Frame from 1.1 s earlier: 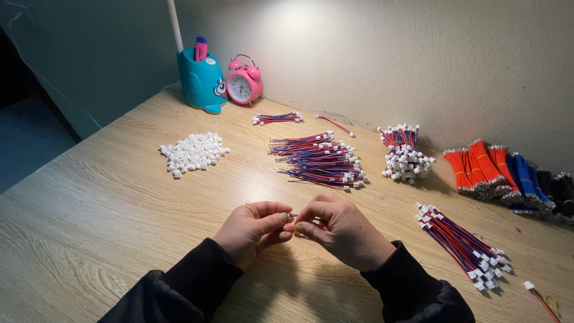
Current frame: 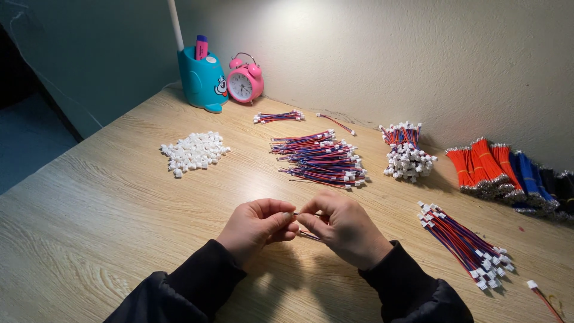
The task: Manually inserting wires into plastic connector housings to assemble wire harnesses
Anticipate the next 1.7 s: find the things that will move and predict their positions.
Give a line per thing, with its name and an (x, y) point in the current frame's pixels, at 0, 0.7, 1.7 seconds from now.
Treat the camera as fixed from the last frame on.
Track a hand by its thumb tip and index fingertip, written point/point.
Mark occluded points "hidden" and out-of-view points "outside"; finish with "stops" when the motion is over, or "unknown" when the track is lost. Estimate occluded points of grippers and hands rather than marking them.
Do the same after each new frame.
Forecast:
red and blue wire harness with white connectors: (309, 216) (329, 244) (329, 244)
left hand: (291, 215)/(291, 211) (296, 223)/(300, 212) (307, 216)/(306, 196)
right hand: (299, 218)/(303, 220) (313, 211)/(316, 218) (347, 185)/(346, 193)

